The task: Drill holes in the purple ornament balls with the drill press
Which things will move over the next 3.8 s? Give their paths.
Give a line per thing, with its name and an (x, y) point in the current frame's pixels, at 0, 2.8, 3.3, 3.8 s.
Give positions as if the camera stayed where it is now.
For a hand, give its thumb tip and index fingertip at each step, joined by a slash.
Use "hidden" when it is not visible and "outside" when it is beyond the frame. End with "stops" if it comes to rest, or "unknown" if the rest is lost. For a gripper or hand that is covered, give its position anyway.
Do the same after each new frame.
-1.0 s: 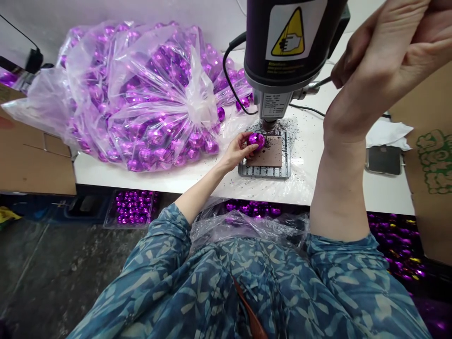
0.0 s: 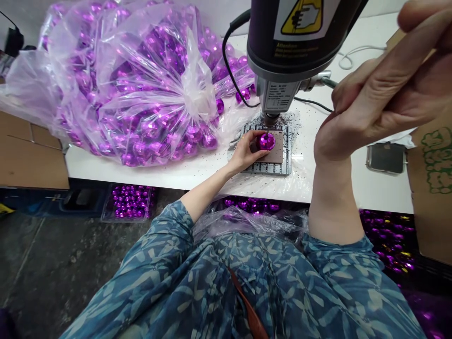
purple ornament ball: (267, 141) (275, 222) stops
purple ornament ball: hidden (258, 136) (266, 142) (267, 142)
left hand: (269, 152)/(264, 134) (259, 141)/(249, 131) (268, 153)/(261, 136) (269, 154)/(263, 135)

